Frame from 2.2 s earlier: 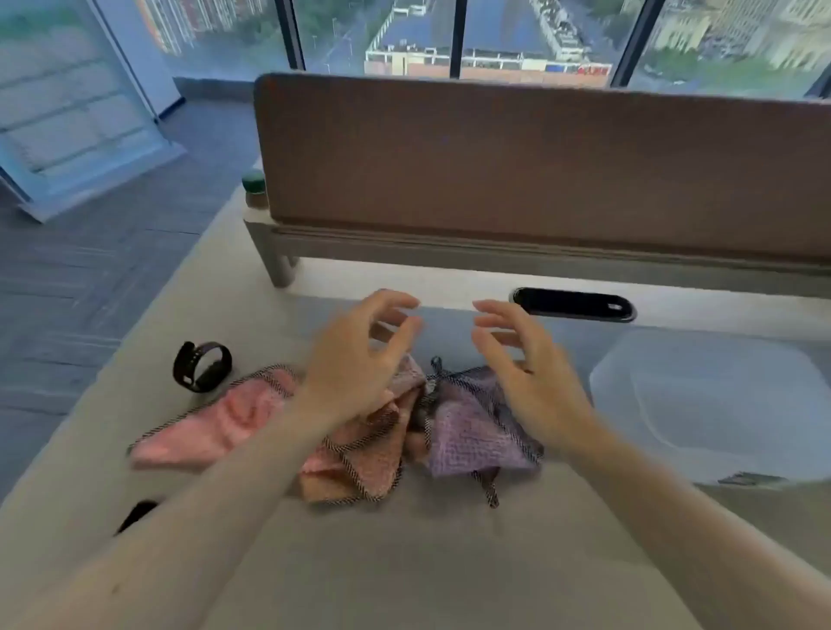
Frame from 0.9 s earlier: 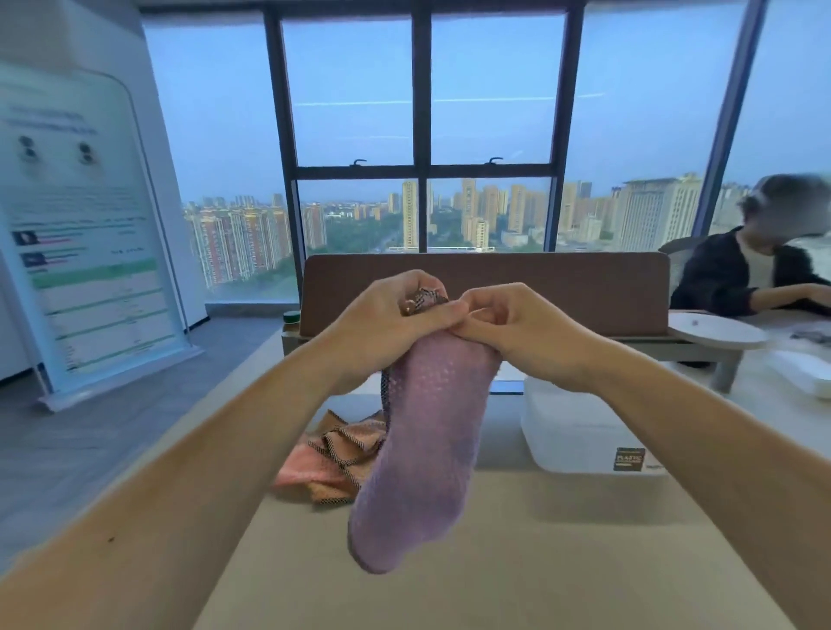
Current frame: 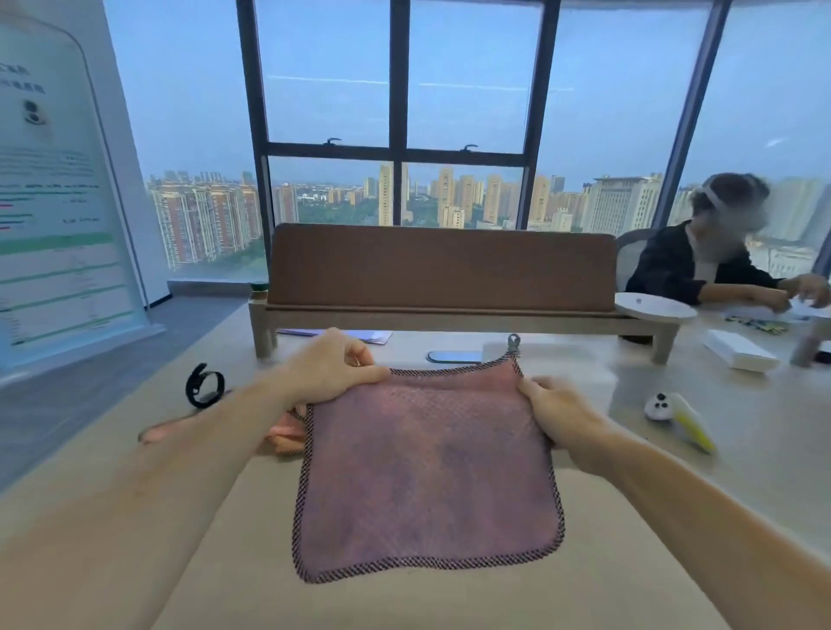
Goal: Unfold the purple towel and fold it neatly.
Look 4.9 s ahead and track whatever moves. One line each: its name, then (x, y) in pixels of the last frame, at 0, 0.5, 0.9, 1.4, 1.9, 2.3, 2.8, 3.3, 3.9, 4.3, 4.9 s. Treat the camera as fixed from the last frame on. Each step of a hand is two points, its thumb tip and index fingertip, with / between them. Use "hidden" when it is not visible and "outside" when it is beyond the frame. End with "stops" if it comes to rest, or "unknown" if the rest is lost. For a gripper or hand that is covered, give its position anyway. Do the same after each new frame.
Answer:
purple towel: (428, 470) (410, 536) (408, 531) (413, 540) (416, 543) (423, 531) (423, 531) (423, 523) (424, 486) stops
left hand: (393, 373)/(371, 385) (400, 491)/(384, 446) (401, 477)/(386, 437) (408, 448)/(410, 427) (399, 487)/(398, 447) (412, 522)/(407, 466) (347, 596)/(358, 565) (298, 574)/(338, 563) (340, 462)/(343, 467) (354, 450)/(351, 455) (350, 446)/(349, 451)
right hand: (516, 377)/(505, 407) (400, 486)/(418, 443) (401, 485)/(415, 440) (418, 509)/(440, 450) (409, 501)/(424, 448) (417, 522)/(423, 462) (502, 597)/(487, 541) (543, 575)/(503, 569) (515, 462)/(506, 465) (495, 458)/(494, 460) (497, 451)/(497, 457)

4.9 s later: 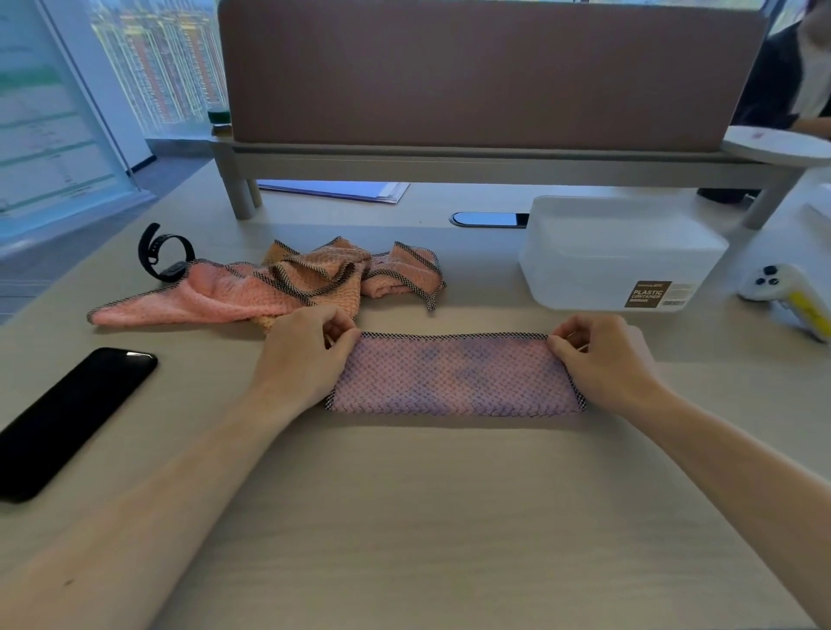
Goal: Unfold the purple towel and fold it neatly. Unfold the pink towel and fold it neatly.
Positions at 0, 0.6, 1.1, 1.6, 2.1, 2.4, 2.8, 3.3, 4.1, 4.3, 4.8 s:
purple towel: (454, 375) (455, 376) (454, 380) (445, 379) (457, 375) (504, 384) (522, 397) (524, 380) (506, 381) (511, 382) (569, 367)
left hand: (356, 331)/(356, 336) (448, 364)/(448, 323) (430, 365)/(414, 307) (371, 361)/(355, 338) (398, 309)/(379, 302) (535, 306)/(498, 286) (576, 354)/(546, 322) (505, 364)/(504, 326) (491, 366)/(482, 317) (439, 317)/(438, 283) (411, 274)/(431, 277)
right hand: (552, 338)/(550, 346) (449, 368)/(451, 323) (467, 358)/(506, 300) (492, 378)/(522, 327) (495, 381)/(521, 326) (555, 294)/(532, 313) (562, 314)/(553, 359) (558, 362)/(560, 365) (516, 372)/(521, 323) (499, 360)/(515, 299) (499, 380)/(503, 318)

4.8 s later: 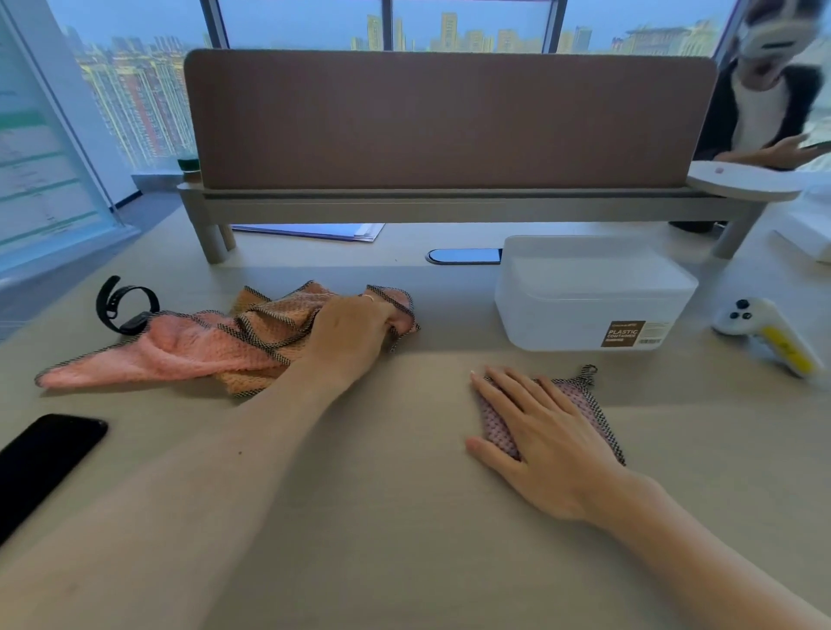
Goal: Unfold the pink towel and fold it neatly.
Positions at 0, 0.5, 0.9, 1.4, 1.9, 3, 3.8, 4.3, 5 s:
purple towel: (545, 418) (613, 417) (622, 418) stops
pink towel: (387, 313) (372, 253) (362, 405) (371, 433) (403, 380) (433, 455) (410, 484) (404, 502) (402, 500)
left hand: (382, 321)/(403, 322) (323, 177)/(338, 189) (462, 304)/(436, 296) (383, 392)/(392, 367) (260, 269)/(279, 299) (337, 287)/(322, 326) (363, 424)/(340, 369) (312, 625)/(306, 584) (282, 545)/(298, 556)
right hand: (471, 438)/(476, 367) (543, 428)/(543, 361) (520, 426)/(523, 347) (468, 341)/(457, 357) (557, 193)/(553, 283) (518, 304)/(507, 328) (425, 435)/(450, 370) (470, 618)/(472, 553) (535, 553)/(516, 553)

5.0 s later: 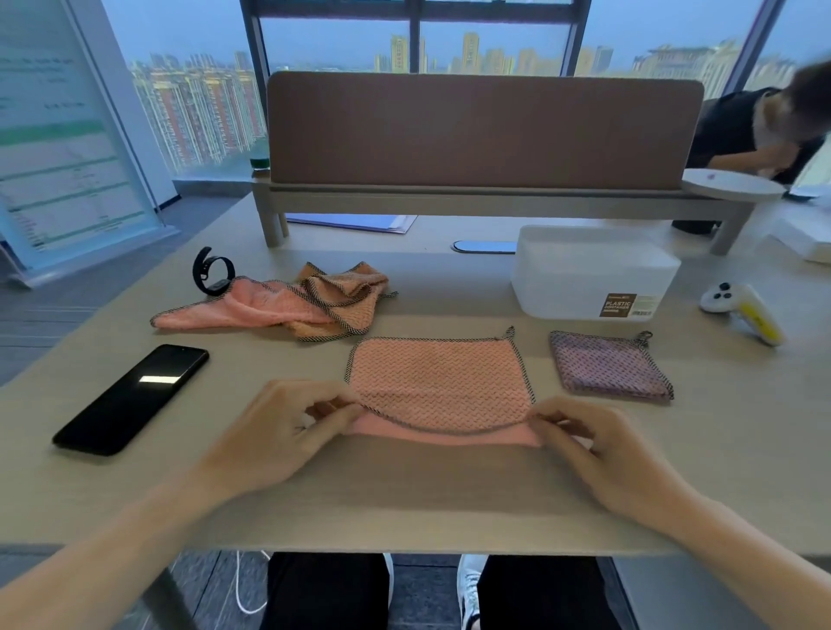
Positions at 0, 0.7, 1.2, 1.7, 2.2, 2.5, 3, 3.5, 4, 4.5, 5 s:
pink towel: (441, 390) (439, 368) (440, 367) (430, 369) (428, 367) (423, 368) (427, 363) (442, 358) (477, 362) (476, 358) (475, 366)
left hand: (359, 411)/(370, 417) (374, 327)/(374, 328) (377, 322)/(378, 316) (404, 359)/(382, 322) (388, 331)/(377, 329) (382, 337)/(375, 324) (376, 314)/(370, 330) (412, 280)/(399, 306) (490, 302)/(483, 328) (473, 317)/(465, 330) (475, 331)/(453, 325)
right hand: (536, 427)/(522, 429) (503, 332)/(502, 334) (490, 326)/(497, 309) (441, 368)/(453, 325) (407, 374)/(420, 328) (422, 360)/(436, 313) (410, 373)/(421, 330) (472, 314)/(474, 299) (479, 313)/(471, 337) (497, 339)/(491, 338) (498, 346)/(507, 330)

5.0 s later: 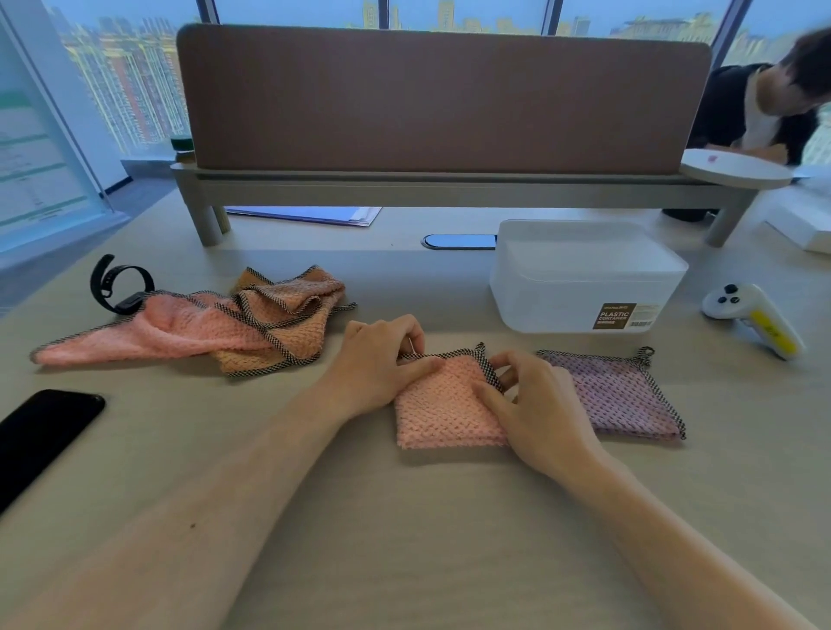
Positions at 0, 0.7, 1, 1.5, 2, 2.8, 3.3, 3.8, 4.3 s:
pink towel: (448, 403) (439, 403) (437, 403) (440, 399) (457, 306) (603, 366) (615, 382) (621, 391) (624, 393)
left hand: (447, 359)/(421, 351) (401, 399)/(381, 351) (421, 383)/(399, 399) (434, 388)/(447, 341) (442, 306)/(462, 250) (585, 385)/(571, 324) (621, 407)/(577, 335) (611, 357)/(590, 306) (591, 380)/(568, 335)
right hand: (475, 378)/(486, 355) (440, 396)/(457, 344) (441, 396)/(460, 345) (442, 395)/(459, 344) (487, 302)/(504, 258) (626, 386)/(615, 334) (650, 403)/(640, 351) (641, 379)/(638, 334) (627, 389)/(633, 351)

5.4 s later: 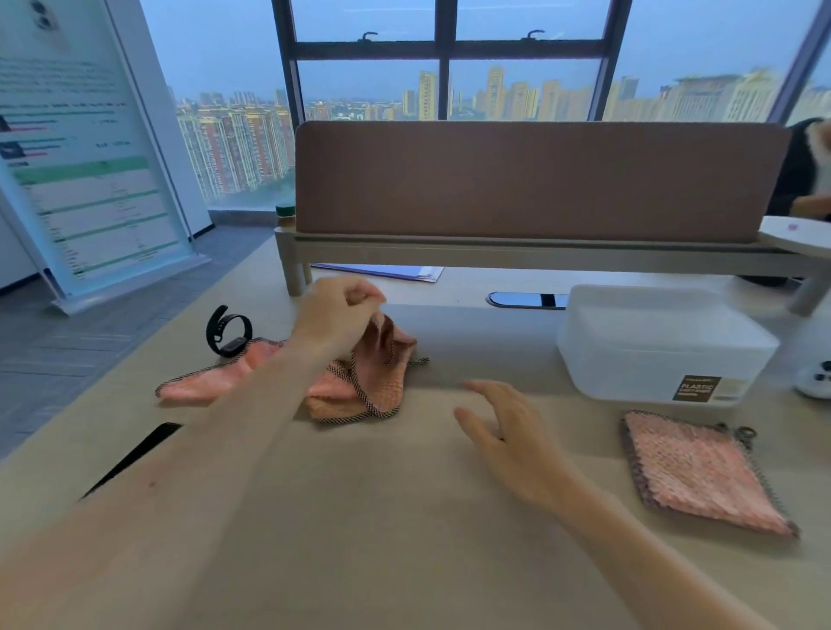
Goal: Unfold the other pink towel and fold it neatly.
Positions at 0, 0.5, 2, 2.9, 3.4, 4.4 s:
pink towel: (382, 361) (479, 348) (488, 491) (492, 499) (492, 490) (477, 467)
left hand: (375, 301)/(382, 299) (440, 210)/(437, 221) (483, 433)/(475, 388) (429, 579)/(434, 528) (376, 535)/(408, 525) (403, 421)/(406, 422)
right hand: (457, 410)/(460, 378) (499, 316)/(522, 332) (484, 432)/(485, 389) (562, 558)/(551, 511) (640, 567)/(604, 562) (554, 435)/(555, 432)

